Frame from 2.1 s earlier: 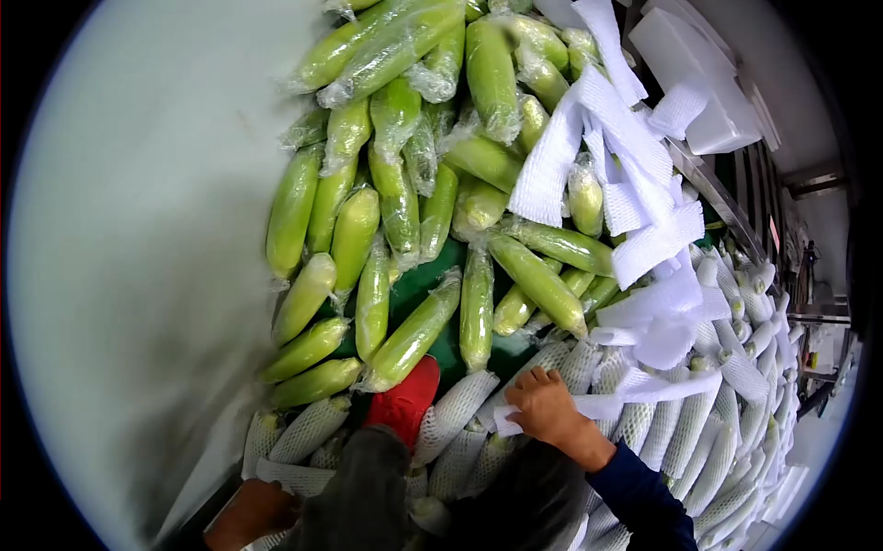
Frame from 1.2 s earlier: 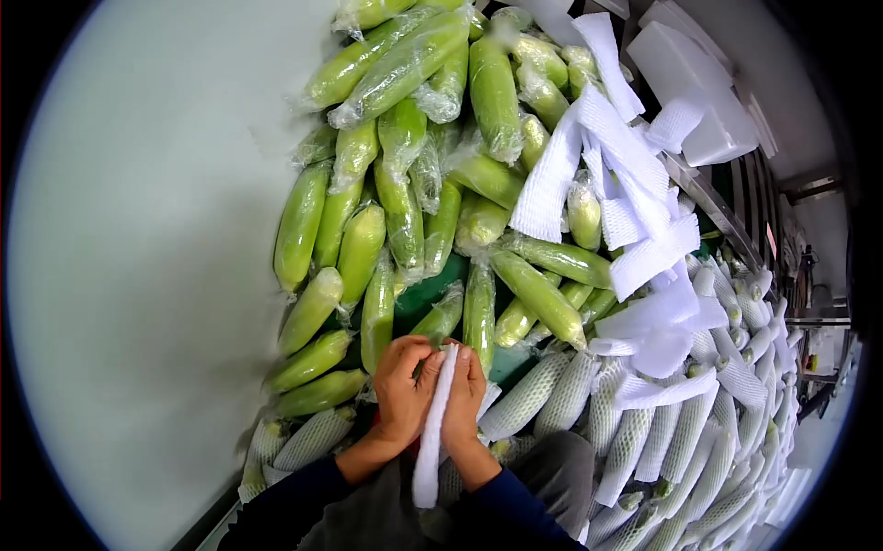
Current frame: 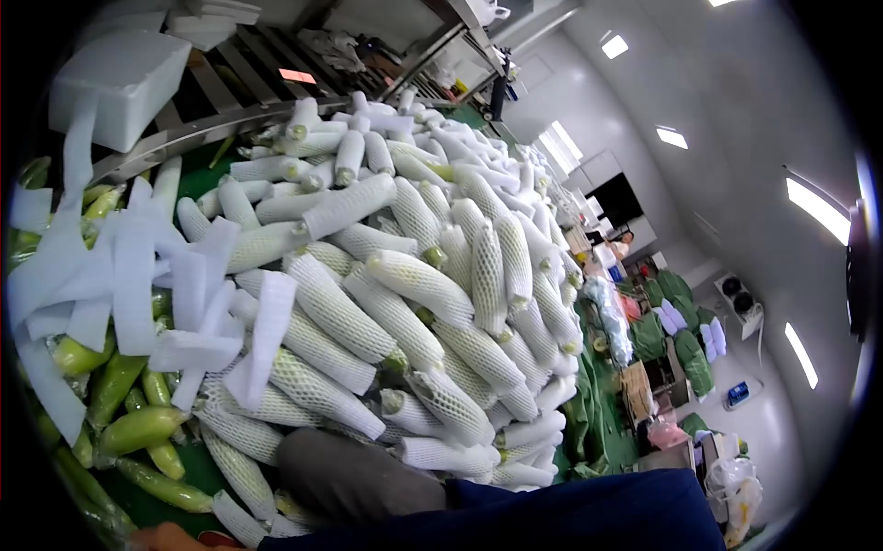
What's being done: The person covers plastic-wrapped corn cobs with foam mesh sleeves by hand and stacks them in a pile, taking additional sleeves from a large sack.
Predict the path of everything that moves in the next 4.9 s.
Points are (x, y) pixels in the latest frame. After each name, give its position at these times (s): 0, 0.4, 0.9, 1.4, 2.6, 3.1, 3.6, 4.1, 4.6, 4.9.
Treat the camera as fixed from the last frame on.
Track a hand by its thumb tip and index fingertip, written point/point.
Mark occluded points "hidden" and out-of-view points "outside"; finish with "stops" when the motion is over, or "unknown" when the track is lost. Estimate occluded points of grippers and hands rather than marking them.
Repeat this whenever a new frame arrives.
white foam mesh sleeve: hidden hidden hidden (168, 532) outside outside outside hidden hidden hidden
left hand: (182, 513)/(171, 504) (186, 530)/(172, 521) unknown
right hand: outside (160, 547)/(166, 549) outside (175, 483)/(158, 454) outside outside outside (74, 456)/(66, 420) unknown

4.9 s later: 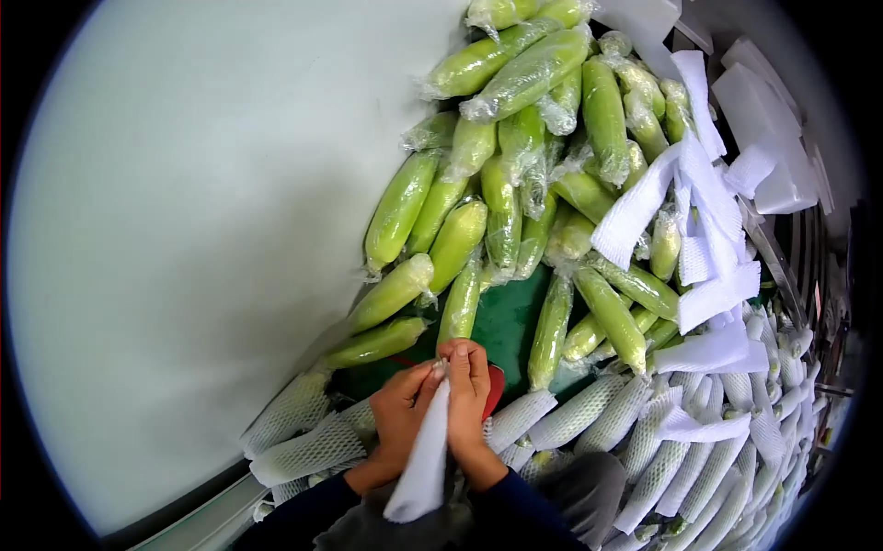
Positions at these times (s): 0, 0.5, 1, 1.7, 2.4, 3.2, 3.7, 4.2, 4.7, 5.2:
white foam mesh sleeve: (424, 455) (424, 447) (392, 424) (328, 392) (342, 406) (353, 472) (317, 495) hidden hidden hidden
plastic-wrapped corn cob: (375, 342) (375, 342) (375, 342) (361, 384) (371, 366) (353, 464) (317, 495) hidden hidden hidden
white foam mesh sleeve: (635, 209) (635, 209) (635, 209) (635, 209) (635, 209) (635, 209) (566, 282) (437, 413) (394, 377) (356, 348)
plastic-wrapped corn cob: (390, 291) (390, 291) (390, 291) (390, 291) (390, 291) (390, 291) (390, 291) (390, 291) (390, 291) (365, 324)
left hand: (439, 377)/(437, 369) (436, 372)/(425, 364) (373, 361)/(395, 368) (331, 366)/(358, 358) (353, 334)/(382, 305) (384, 442)/(402, 405) (402, 336)/(408, 321) (430, 341)/(434, 346) (374, 330)/(406, 338) (351, 323)/(351, 316)
right hand: (467, 351)/(437, 357) (467, 353)/(430, 359) (439, 385)/(420, 383) (384, 355)/(373, 362) (396, 376)/(400, 398) (412, 396)/(434, 396) (595, 302)/(592, 280) (466, 335)/(451, 326) (449, 295)/(428, 300) (399, 290)/(387, 315)

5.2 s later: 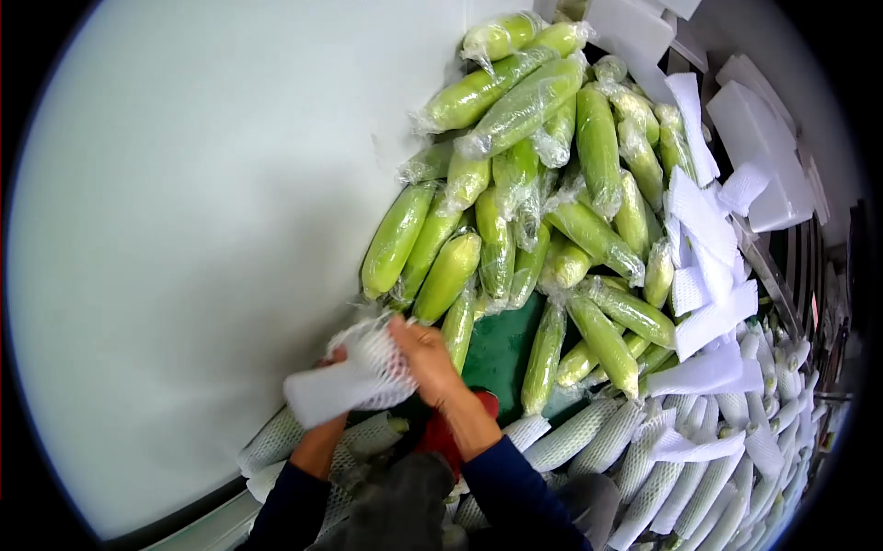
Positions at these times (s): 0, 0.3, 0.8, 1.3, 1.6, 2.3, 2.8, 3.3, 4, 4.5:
white foam mesh sleeve: (352, 375) (323, 409) (327, 450) (317, 488) (291, 494) hidden hidden hidden hidden hidden
plastic-wrapped corn cob: (362, 351) (333, 395) (329, 447) (319, 489) (292, 495) hidden hidden hidden hidden hidden
white foam mesh sleeve: (716, 318) (716, 318) (716, 318) (725, 330) (676, 400) (491, 455) (433, 409) (452, 348) (446, 388) (381, 442)
plastic-wrapped corn cob: (458, 328) (458, 328) (458, 328) (458, 328) (458, 328) (458, 328) (458, 328) (455, 327) (449, 375) (382, 439)
left hand: (348, 349)/(347, 342) (313, 368)/(338, 364) (325, 414)/(333, 388) (352, 486)/(339, 470) (349, 506)/(338, 497) (470, 358)/(456, 339) (424, 339)/(457, 355) (439, 320)/(432, 328) (422, 345)/(432, 354) (388, 390)/(406, 369)
right hand: (394, 320)/(382, 344) (348, 359)/(349, 382) (415, 411)/(419, 399) (696, 339)/(698, 320) (693, 385)/(705, 373) (513, 384)/(491, 404) (495, 379)/(476, 388) (485, 322)/(481, 330) (483, 361)/(473, 377) (472, 399)/(477, 379)

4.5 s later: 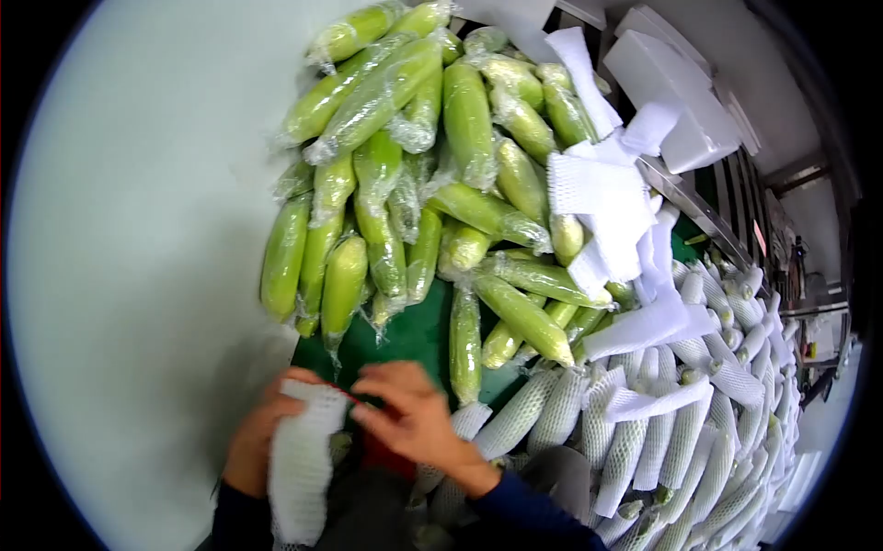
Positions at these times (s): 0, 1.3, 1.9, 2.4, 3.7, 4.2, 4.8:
white foam mesh sleeve: (593, 186) (467, 436) (436, 450) (386, 416) (379, 450) (243, 512) hidden
plastic-wrapped corn cob: (465, 344) (465, 344) (465, 344) (465, 344) (385, 439) (245, 513) hidden
white foam mesh sleeve: hidden (580, 233) (580, 233) (580, 233) (580, 233) (610, 250) (487, 474)
left hand: (300, 410)/(315, 386) (452, 365)/(426, 347) (441, 377)/(425, 380) (382, 356)/(413, 368) (407, 385)/(422, 370) (220, 464)/(218, 468) (335, 488)/(335, 474)
right hand: (379, 404)/(377, 384) (486, 388)/(479, 371) (472, 372)/(451, 389) (431, 381)/(407, 388) (453, 399)/(460, 375) (640, 303)/(650, 280) (531, 395)/(515, 391)

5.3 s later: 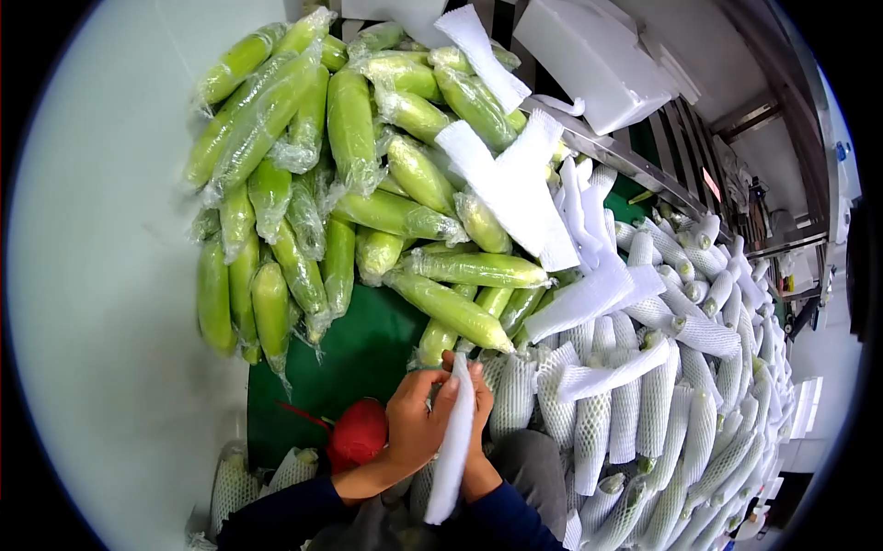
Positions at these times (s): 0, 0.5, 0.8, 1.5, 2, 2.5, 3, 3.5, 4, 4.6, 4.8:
white foam mesh sleeve: (451, 441) (471, 441) (460, 373) (419, 343) (329, 351) outside hidden hidden hidden hidden hidden
plastic-wrapped corn cob: (453, 311) (453, 311) (453, 311) (436, 328) (325, 353) outside hidden hidden hidden hidden hidden
white foam mesh sleeve: (493, 186) (493, 186) (493, 186) (493, 186) (493, 186) (484, 188) (263, 483) (346, 463) (330, 259) (346, 353) (346, 353)
left hand: (454, 383)/(446, 376) (466, 371)/(455, 373) (448, 350)/(456, 350) (428, 323)/(424, 307) (331, 331)/(356, 325) outside (288, 453)/(292, 430) (293, 393)/(290, 397) (237, 325)/(248, 331) (313, 444)/(317, 452) (297, 420)/(306, 430)
right hand: (473, 368)/(449, 360) (523, 364)/(481, 367) (486, 382)/(473, 373) (496, 319)/(475, 326) (375, 336)/(372, 335) (521, 233)/(523, 212) (324, 463)/(287, 447) (321, 366)/(312, 386) (288, 314)/(291, 318) (339, 464)/(336, 453) (341, 449)/(339, 458)

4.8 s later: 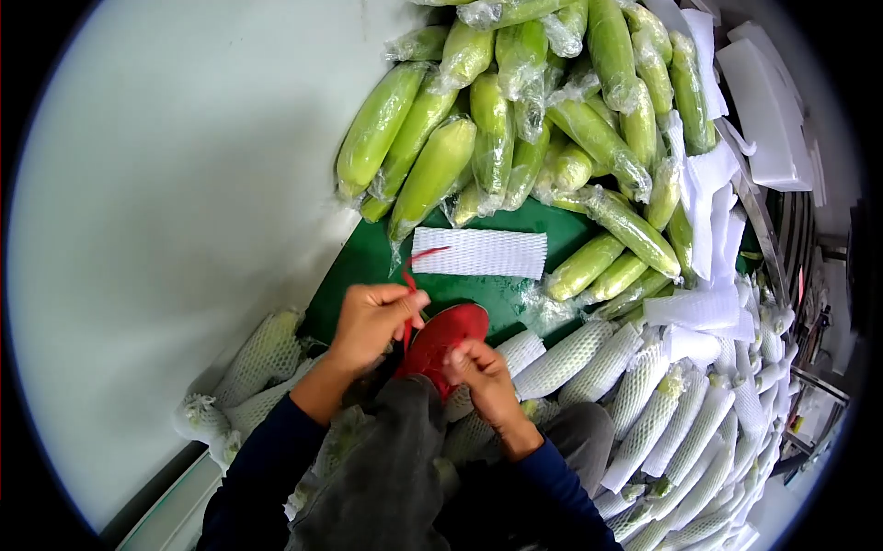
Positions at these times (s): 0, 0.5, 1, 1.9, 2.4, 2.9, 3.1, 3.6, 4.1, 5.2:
left hand: (423, 300)/(423, 316) (476, 309)/(465, 342) (442, 324)/(444, 360) (405, 388)/(395, 379) (423, 362)/(432, 370) (434, 366)/(442, 364) (437, 366)/(442, 364) (433, 364)/(434, 359) (436, 364)/(426, 356) (431, 372)/(426, 373)
right hand: (456, 351)/(442, 361) (476, 335)/(453, 348) (459, 356)/(453, 340) (448, 416)/(461, 410) (471, 347)/(448, 352) (446, 364)/(440, 360) (447, 360)/(449, 360) (444, 364)/(443, 356) (443, 365)/(439, 355) (439, 383)/(438, 369)

